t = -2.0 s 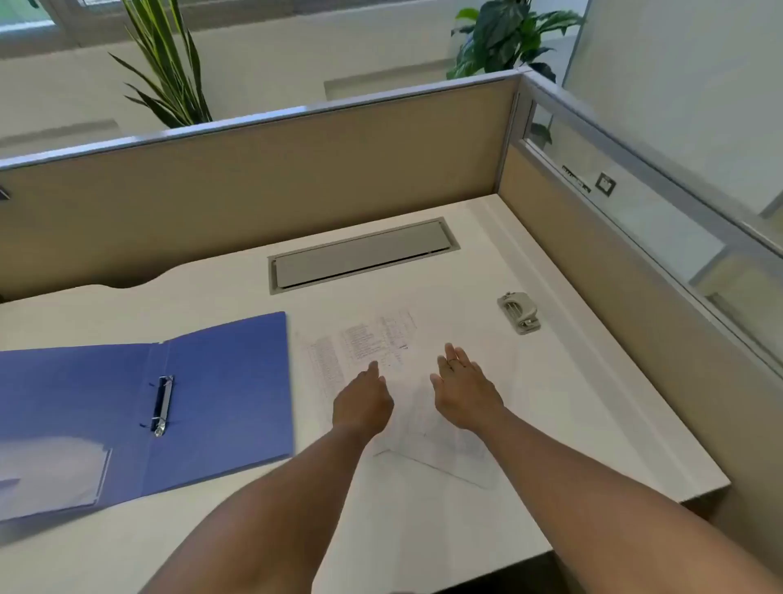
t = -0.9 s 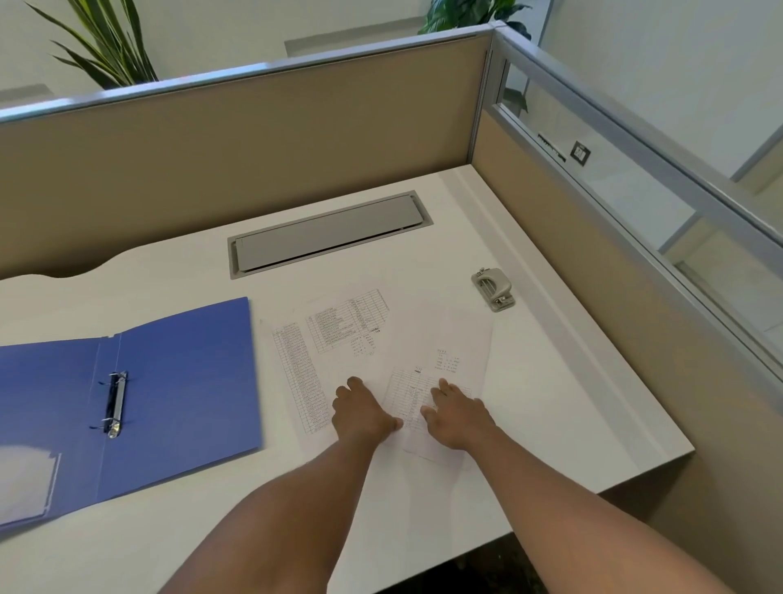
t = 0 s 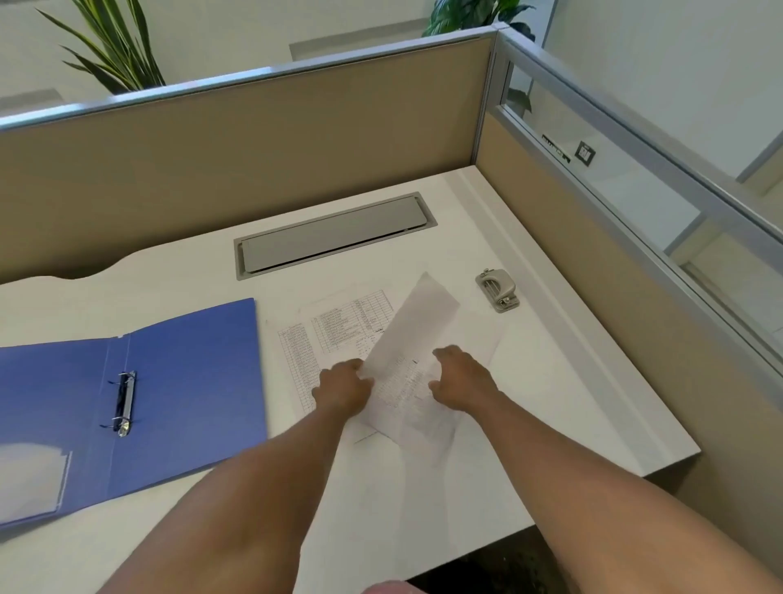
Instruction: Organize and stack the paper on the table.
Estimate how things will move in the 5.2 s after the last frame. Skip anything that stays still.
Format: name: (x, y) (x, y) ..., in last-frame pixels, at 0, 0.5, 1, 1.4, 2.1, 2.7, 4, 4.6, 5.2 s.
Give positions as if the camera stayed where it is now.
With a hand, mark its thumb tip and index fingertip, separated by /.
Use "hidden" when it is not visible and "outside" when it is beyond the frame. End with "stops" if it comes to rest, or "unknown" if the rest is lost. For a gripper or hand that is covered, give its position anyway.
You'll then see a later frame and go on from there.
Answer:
stack of printed paper sheets: (410, 365) (393, 346) (384, 323) (402, 318) (409, 334) (391, 331) (400, 346) (398, 349) (404, 332)
sheet with long printed table: (303, 365) (303, 365) (303, 365) (303, 365) (303, 365) (303, 365) (313, 321) (310, 326) (269, 247)
left hand: (370, 375)/(365, 366) (337, 288)/(346, 286) (320, 308)/(302, 296) (333, 365)/(313, 370) (364, 358)/(312, 360) (333, 338)/(342, 331) (322, 353)/(287, 362) (325, 370)/(298, 376) (229, 290)/(236, 298)
right hand: (430, 379)/(436, 350) (381, 299)/(384, 281) (413, 289)/(412, 292) (442, 297)/(432, 296) (445, 312)/(436, 310) (433, 314)/(426, 306) (439, 325)/(438, 325) (433, 324)/(437, 325) (446, 311)/(439, 307)

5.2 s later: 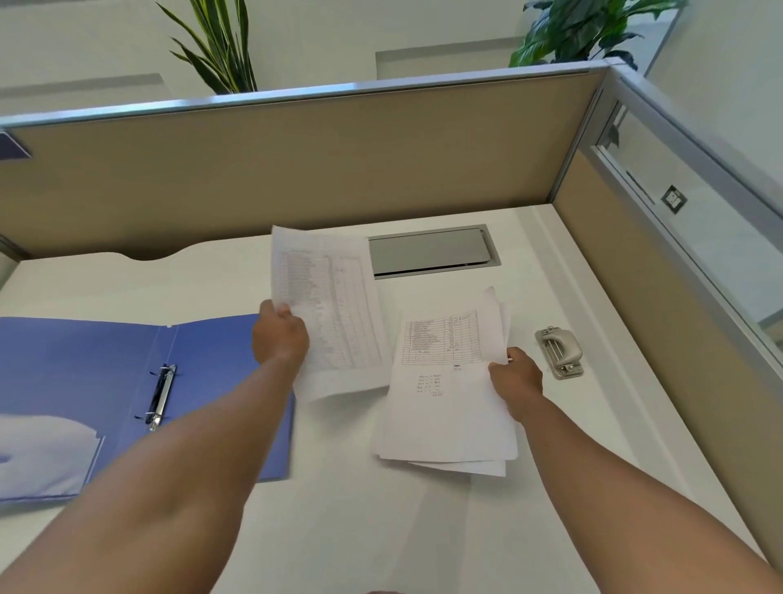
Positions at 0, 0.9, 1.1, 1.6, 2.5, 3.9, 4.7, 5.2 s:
stack of printed paper sheets: (449, 386) (405, 356) (407, 354) (411, 297) (414, 310) (427, 345) (355, 352) (339, 380)
left hand: (278, 308)/(283, 317) (375, 337)/(356, 339) (377, 354)/(372, 342) (373, 312)/(371, 293) (374, 301)/(370, 285) (336, 359)/(325, 340) (297, 369)/(294, 349) (275, 376)/(277, 357)
right hand: (500, 370)/(491, 364) (446, 347)/(449, 339) (455, 337)/(449, 334) (446, 311)/(450, 294) (462, 315)/(469, 302) (473, 370)/(477, 364) (423, 389)/(438, 388) (440, 396)/(458, 388)

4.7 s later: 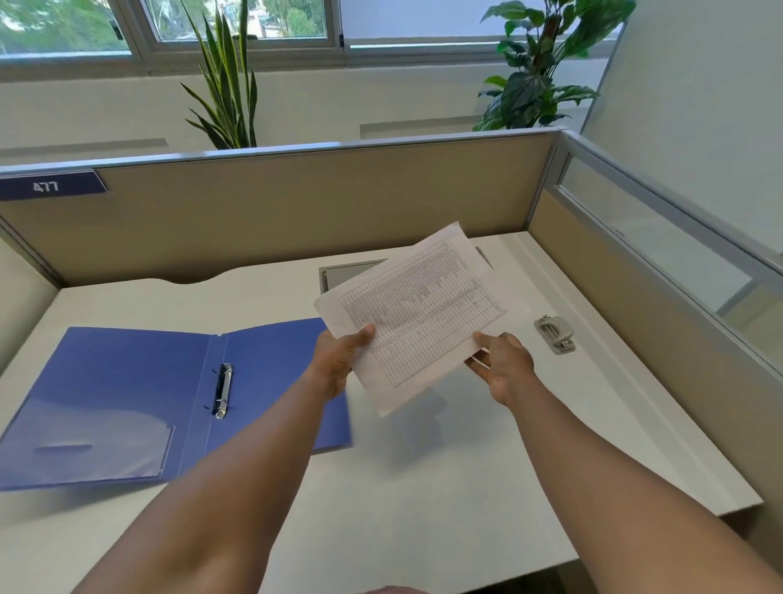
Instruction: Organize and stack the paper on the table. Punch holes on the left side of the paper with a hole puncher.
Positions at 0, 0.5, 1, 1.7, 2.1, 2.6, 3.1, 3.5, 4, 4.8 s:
stack of printed paper sheets: (418, 316) (403, 343) (431, 332) (472, 303) (475, 303) (474, 302) (481, 330) (499, 342) (514, 352) (523, 353)
left hand: (375, 331)/(366, 321) (354, 341)/(349, 331) (385, 326)/(377, 319) (393, 303)/(386, 304) (440, 301)/(430, 299) (457, 304)/(447, 302) (456, 327)/(446, 326) (477, 334)/(466, 336) (492, 341)/(480, 343) (503, 344)/(496, 343)
right hand: (473, 340)/(485, 336) (484, 346)/(495, 341) (494, 333)/(503, 336) (521, 322)/(527, 317) (512, 330)/(512, 322) (508, 338)/(509, 329) (538, 345)/(538, 336) (574, 337)/(578, 341) (577, 324)/(578, 327) (572, 319)/(567, 327)

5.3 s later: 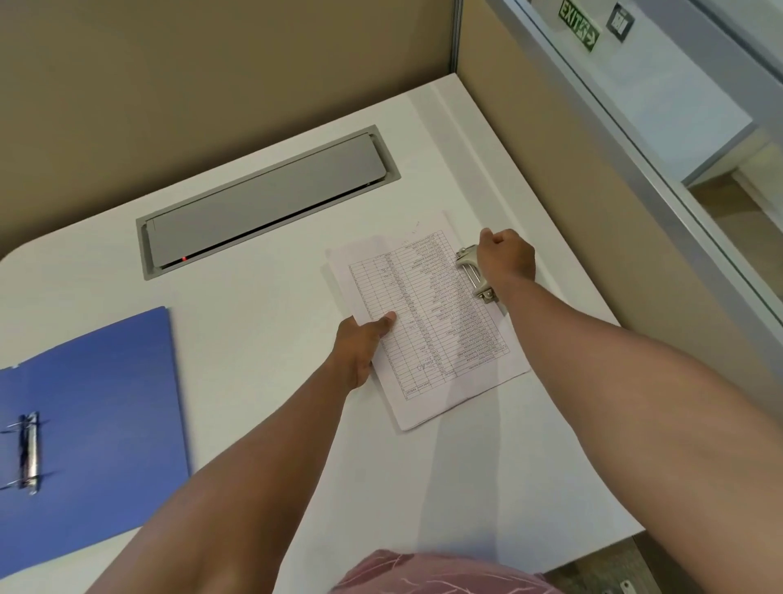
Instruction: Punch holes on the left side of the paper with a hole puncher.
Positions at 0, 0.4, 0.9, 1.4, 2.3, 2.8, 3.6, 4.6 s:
stack of printed paper sheets: (427, 318) (428, 319) (428, 319) (429, 319) (427, 316) (428, 315) (406, 321) (295, 346)
left hand: (396, 316)/(390, 310) (398, 315)/(393, 311) (399, 317)/(394, 312) (398, 317)/(392, 312) (398, 317)/(393, 313) (398, 318)/(391, 314) (373, 320)/(363, 318) (272, 313)/(262, 304)
right hand: (490, 230)/(487, 243) (494, 233)/(491, 246) (499, 250)/(510, 232) (504, 240)/(518, 236) (508, 240)/(527, 239) (505, 230)/(526, 239) (505, 213)/(533, 235) (243, 239)/(225, 201)

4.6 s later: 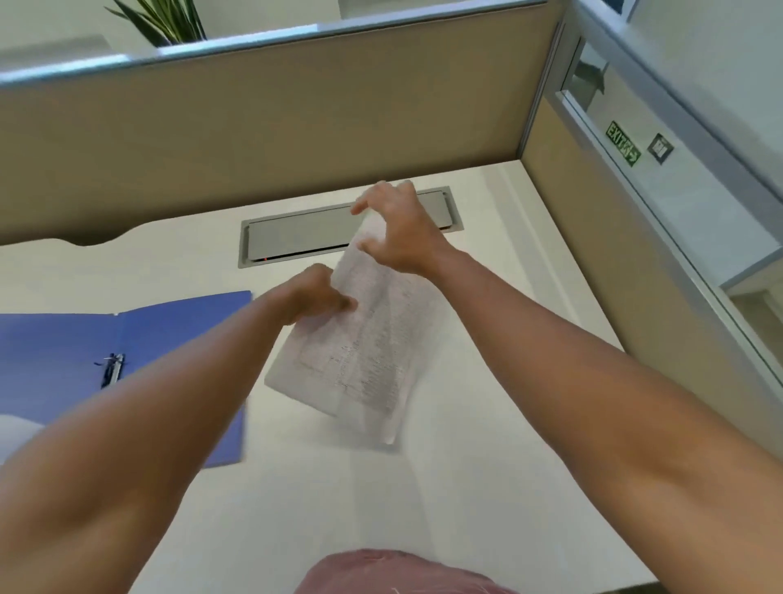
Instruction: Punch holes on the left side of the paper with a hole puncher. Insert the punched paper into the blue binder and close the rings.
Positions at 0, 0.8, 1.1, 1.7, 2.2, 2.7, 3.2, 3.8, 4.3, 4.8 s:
stack of printed paper sheets: (365, 337) (361, 320) (376, 301) (413, 310) (438, 347) (439, 353) (431, 354) stops
blue ring binder: (110, 365) (110, 365) (110, 365) (110, 365) (110, 365) (110, 365) (110, 365) (110, 365) (110, 365) (111, 391)
left hand: (356, 305)/(347, 297) (353, 288)/(356, 271) (326, 250)/(305, 201) (351, 347)/(357, 348) (383, 374)/(382, 369) (378, 389)/(381, 389) (340, 392)/(343, 385) (177, 423)/(181, 422) (48, 475)/(12, 505) (13, 489)/(24, 494)
right hand: (360, 240)/(355, 211) (379, 260)/(369, 261) (423, 253)/(409, 256) (468, 302)/(474, 292) (490, 345)/(494, 336) (497, 356)/(501, 359) (472, 355)/(473, 362) (323, 374)/(328, 380) (248, 401)/(249, 405) (231, 414)/(229, 416)

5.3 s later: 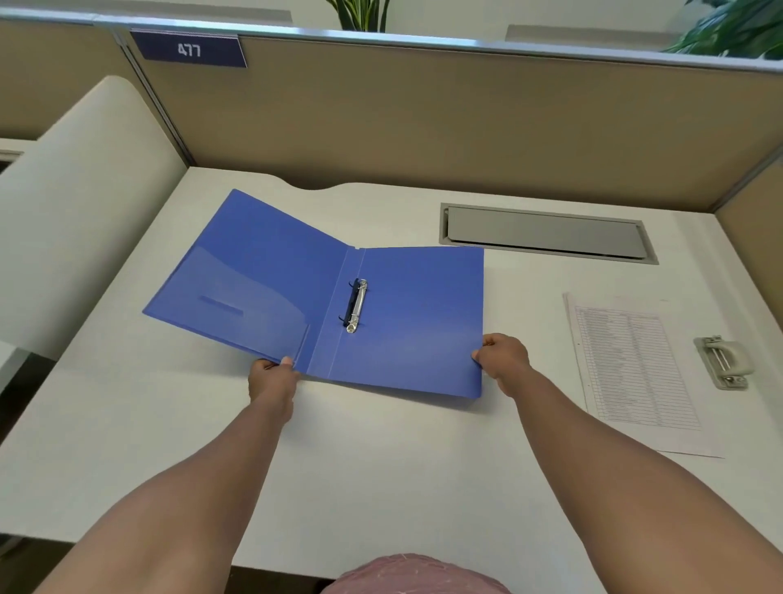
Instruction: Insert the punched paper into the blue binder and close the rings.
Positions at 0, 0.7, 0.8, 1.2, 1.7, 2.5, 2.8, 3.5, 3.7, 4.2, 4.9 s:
blue ring binder: (335, 309) (405, 326) (410, 329) (412, 347) (416, 351) (418, 343) stops
left hand: (286, 360)/(282, 362) (367, 382)/(363, 380) (373, 389)/(367, 384) (385, 420)/(388, 420) (422, 416)/(419, 438) (595, 371)/(590, 377) (610, 380)/(594, 385) (617, 390)/(606, 392) (614, 391)/(596, 391) (626, 379)/(615, 377) (641, 372)/(635, 360)
right hand: (481, 358)/(475, 355) (571, 388)/(569, 383) (576, 392)/(570, 389) (589, 395)/(586, 401) (590, 391)/(596, 397) (687, 405)/(686, 405) (705, 421)/(714, 417) (695, 428)/(714, 419) (696, 428)/(714, 418) (697, 427)/(713, 417) (693, 408)/(713, 413)

